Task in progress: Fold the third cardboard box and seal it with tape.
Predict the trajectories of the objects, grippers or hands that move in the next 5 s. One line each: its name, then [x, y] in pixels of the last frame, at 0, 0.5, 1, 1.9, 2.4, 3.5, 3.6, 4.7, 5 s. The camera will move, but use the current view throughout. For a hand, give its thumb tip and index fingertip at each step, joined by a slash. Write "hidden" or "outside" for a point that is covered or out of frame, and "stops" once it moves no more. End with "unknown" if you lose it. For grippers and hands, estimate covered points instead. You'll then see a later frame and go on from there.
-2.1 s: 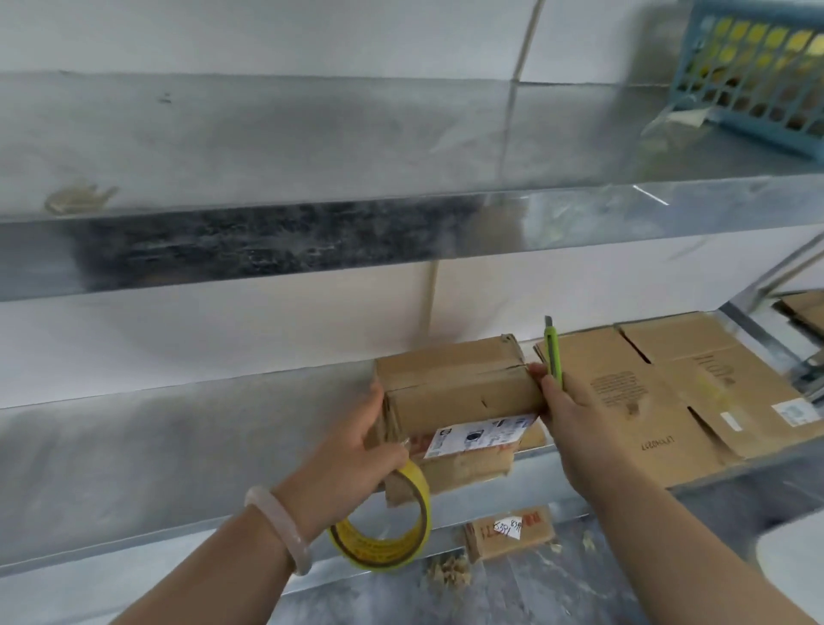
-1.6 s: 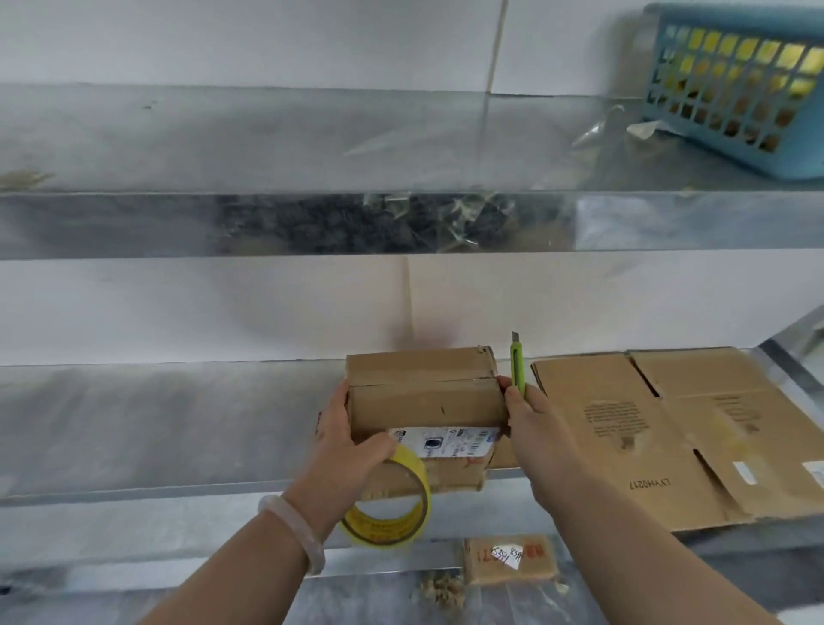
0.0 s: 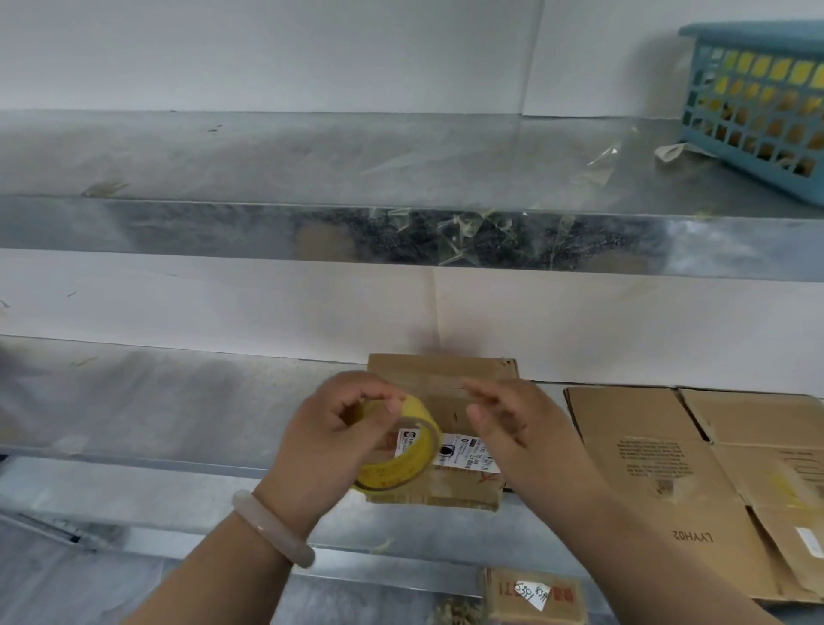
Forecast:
small brown cardboard box: [444, 423] [409, 421] [393, 432] [434, 403] [401, 414] stops
yellow tape roll: [393, 445] [270, 407] [283, 408] [270, 427] [270, 427] [303, 380] [310, 377] [329, 434] [317, 450]
left hand: [393, 402]/[400, 400] [244, 363]/[253, 362] [291, 409]/[295, 399] [438, 450]/[388, 378] [403, 438]/[391, 398] [322, 412]/[324, 399] [331, 408]/[335, 395] [372, 435]/[354, 423] [333, 437]/[309, 456]
right hand: [469, 406]/[456, 381] [471, 444]/[488, 365] [445, 473]/[470, 386] [456, 493]/[501, 390] [416, 441]/[421, 402] [345, 390]/[354, 344] [344, 384]/[356, 347] [401, 412]/[406, 395] [425, 412]/[425, 414]

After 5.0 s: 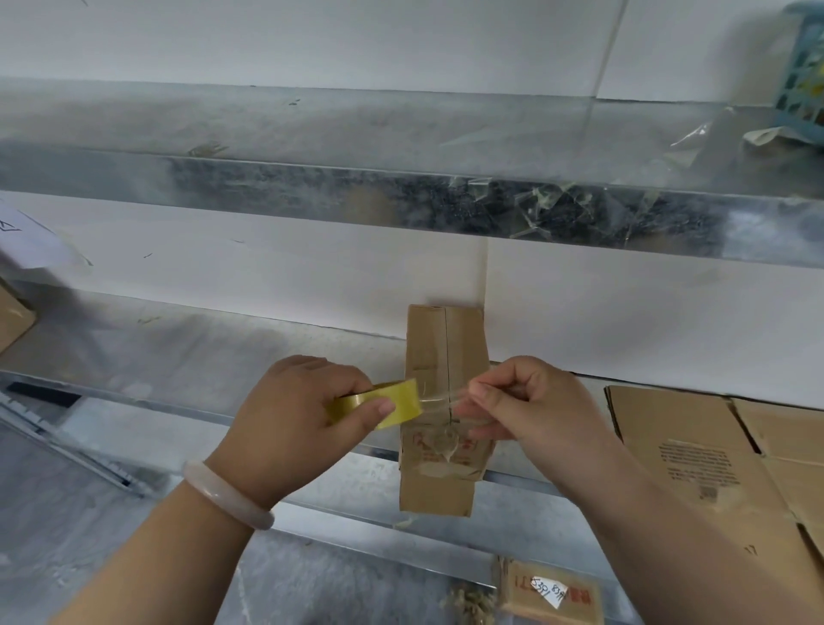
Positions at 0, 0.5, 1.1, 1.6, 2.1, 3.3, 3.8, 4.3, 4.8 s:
yellow tape roll: [377, 405] [360, 410] [364, 415] [373, 417] [371, 418] [354, 426] [368, 435] [368, 436] [348, 436]
green utility knife: [592, 440] [592, 440] [592, 440] [592, 440] [592, 440] [592, 440] [592, 440] [569, 434] [380, 457]
left hand: [389, 397]/[363, 415] [391, 410]/[351, 419] [398, 419]/[356, 426] [398, 421]/[360, 433] [400, 420]/[362, 430] [373, 441]/[371, 414] [391, 432]/[391, 430] [379, 444]/[384, 437] [375, 436]/[375, 432]
right hand: [473, 387]/[472, 388] [507, 408]/[506, 413] [497, 428]/[496, 434] [487, 442]/[479, 440] [430, 425]/[425, 400] [439, 424]/[427, 397] [507, 405]/[506, 365] [582, 452]/[568, 444] [407, 497]/[393, 465]

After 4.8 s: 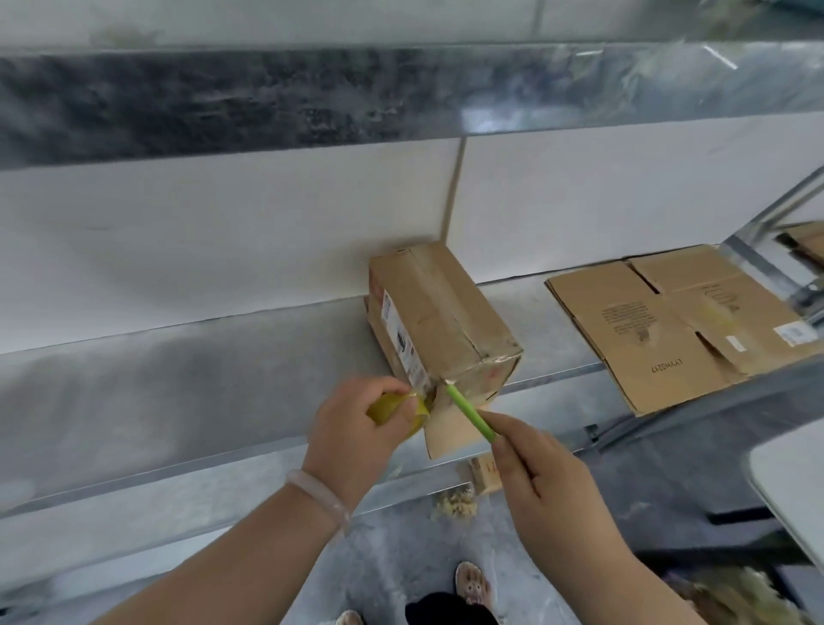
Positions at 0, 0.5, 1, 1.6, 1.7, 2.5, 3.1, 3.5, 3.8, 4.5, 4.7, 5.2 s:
small brown cardboard box: [440, 332] [440, 332] [440, 332] [440, 332] [440, 332] [440, 332] [469, 318] [465, 321] [462, 323] [465, 327] [463, 339] [494, 381]
yellow tape roll: [398, 411] [395, 403] [394, 396] [339, 378] [333, 374] [304, 367] [314, 378] stops
green utility knife: [472, 414] [430, 400] [428, 392] [424, 402] [447, 386] [562, 345] stops
left hand: [415, 400]/[415, 396] [413, 392]/[415, 394] [411, 386]/[413, 390] [347, 357]/[351, 355] [344, 356]/[344, 358] [340, 390]/[331, 357] [500, 340]/[423, 316] [473, 337]/[423, 316] [460, 346]/[422, 324] [494, 341]/[441, 310] [468, 359]/[429, 321] [402, 345]/[426, 325]
right hand: [492, 439]/[469, 417] [459, 474]/[437, 405] [463, 487]/[434, 401] [461, 453]/[429, 394] [479, 437]/[458, 386] [546, 336]/[536, 311] [517, 326]/[494, 298] [518, 317]/[488, 298] [506, 333]/[486, 306] [516, 319]/[499, 304] [521, 340]/[505, 314] [576, 308]/[498, 268]

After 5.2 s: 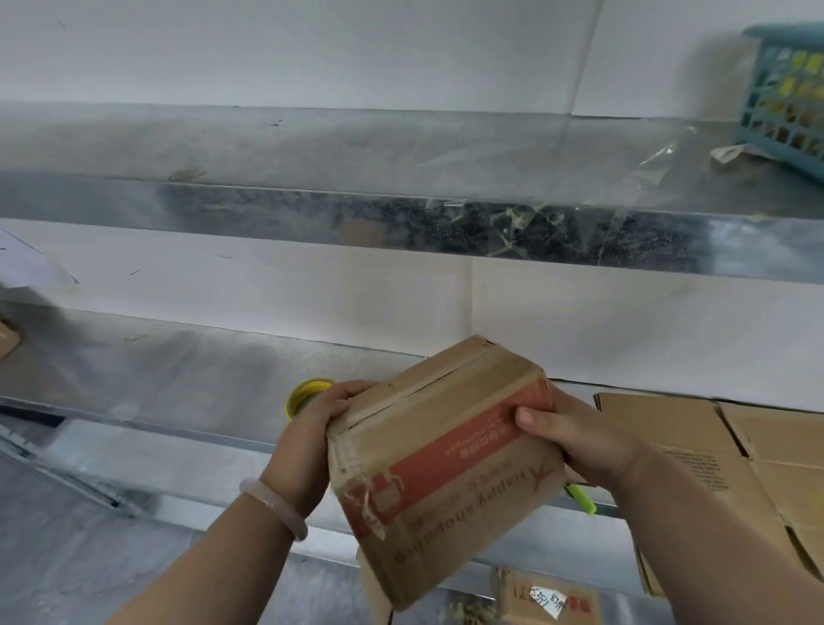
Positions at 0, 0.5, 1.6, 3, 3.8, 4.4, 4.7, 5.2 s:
small brown cardboard box: [444, 466] [451, 400] [425, 406] stops
yellow tape roll: [310, 399] [310, 399] [311, 407] [348, 415] [324, 449] [335, 442] [343, 436] [349, 429]
left hand: [349, 396]/[382, 388] [438, 415]/[375, 348] [317, 433]/[323, 426] [363, 419]/[360, 418] [351, 444]/[315, 459] [364, 444]/[330, 453] [367, 441]/[335, 452] [369, 436]/[338, 448]
right hand: [499, 416]/[483, 360] [461, 457]/[564, 348] [404, 454]/[426, 390] [417, 382]/[426, 370] [483, 432]/[481, 439] [477, 436]/[477, 444] [469, 436]/[471, 443] [466, 438]/[461, 443]

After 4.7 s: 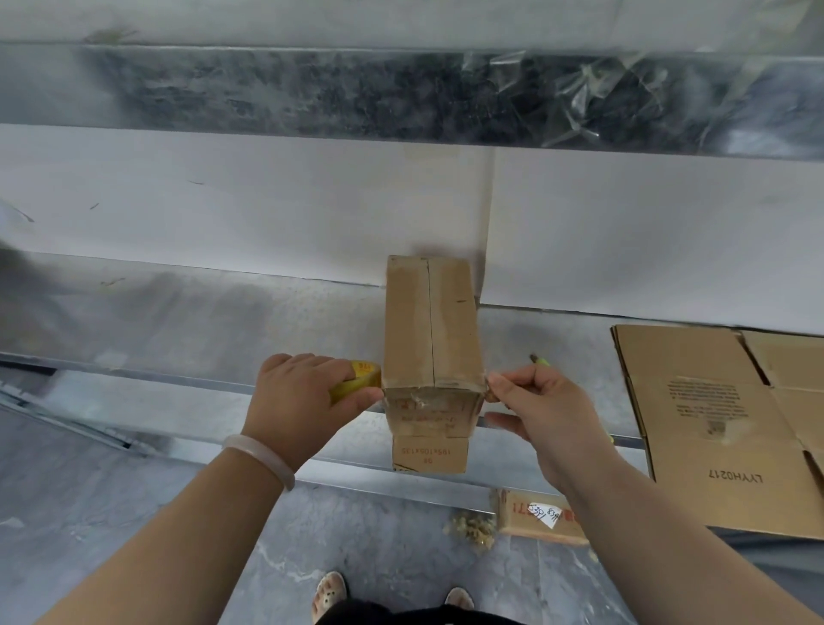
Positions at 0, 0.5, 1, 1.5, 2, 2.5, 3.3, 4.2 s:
yellow tape roll: [352, 380] [357, 372] [359, 371] [360, 370] [358, 366] [340, 364] [330, 361] [342, 379]
green utility knife: [539, 362] [539, 362] [539, 362] [539, 362] [539, 362] [539, 362] [539, 362] [518, 380]
left hand: [378, 384]/[343, 397] [379, 378]/[346, 391] [381, 376]/[351, 389] [383, 376]/[352, 386] [386, 374]/[354, 385] [358, 385]/[368, 362] [363, 381]/[370, 366] [368, 389]/[375, 375]
right hand: [488, 375]/[490, 382] [484, 377]/[479, 383] [506, 371]/[493, 359] [469, 385]/[456, 338] [406, 380]/[392, 345] [403, 375]/[391, 344] [402, 374]/[392, 344] [534, 403]/[514, 400]

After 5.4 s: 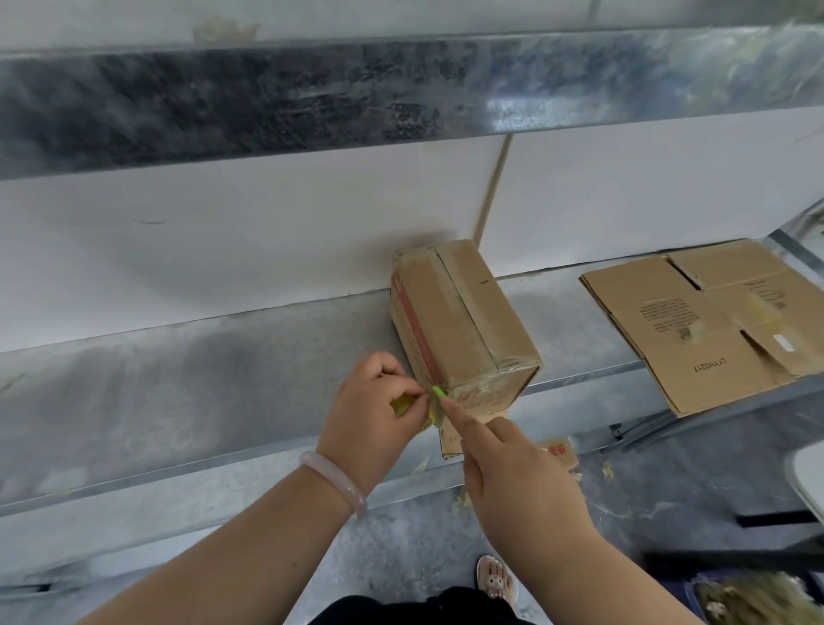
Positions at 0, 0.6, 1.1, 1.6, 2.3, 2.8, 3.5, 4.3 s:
small brown cardboard box: [461, 335] [461, 335] [461, 335] [461, 335] [502, 323] [491, 321] stops
yellow tape roll: [411, 407] [352, 363] [359, 360] [365, 358] [367, 379] stops
green utility knife: [440, 394] [440, 408] [647, 306] [565, 311] [604, 328] stops
left hand: [427, 396]/[425, 396] [355, 345]/[356, 346] [367, 345]/[358, 357] [387, 361]/[381, 365] [518, 323]/[450, 303] [483, 344]/[435, 319] [493, 341]/[477, 316] [502, 354]/[441, 327]
right hand: [460, 441]/[445, 381] [469, 449]/[447, 393] [648, 337]/[647, 303] [582, 353]/[567, 315] [535, 335]/[532, 297] [547, 327]/[525, 300] [521, 333]/[506, 305] [542, 338]/[521, 297]

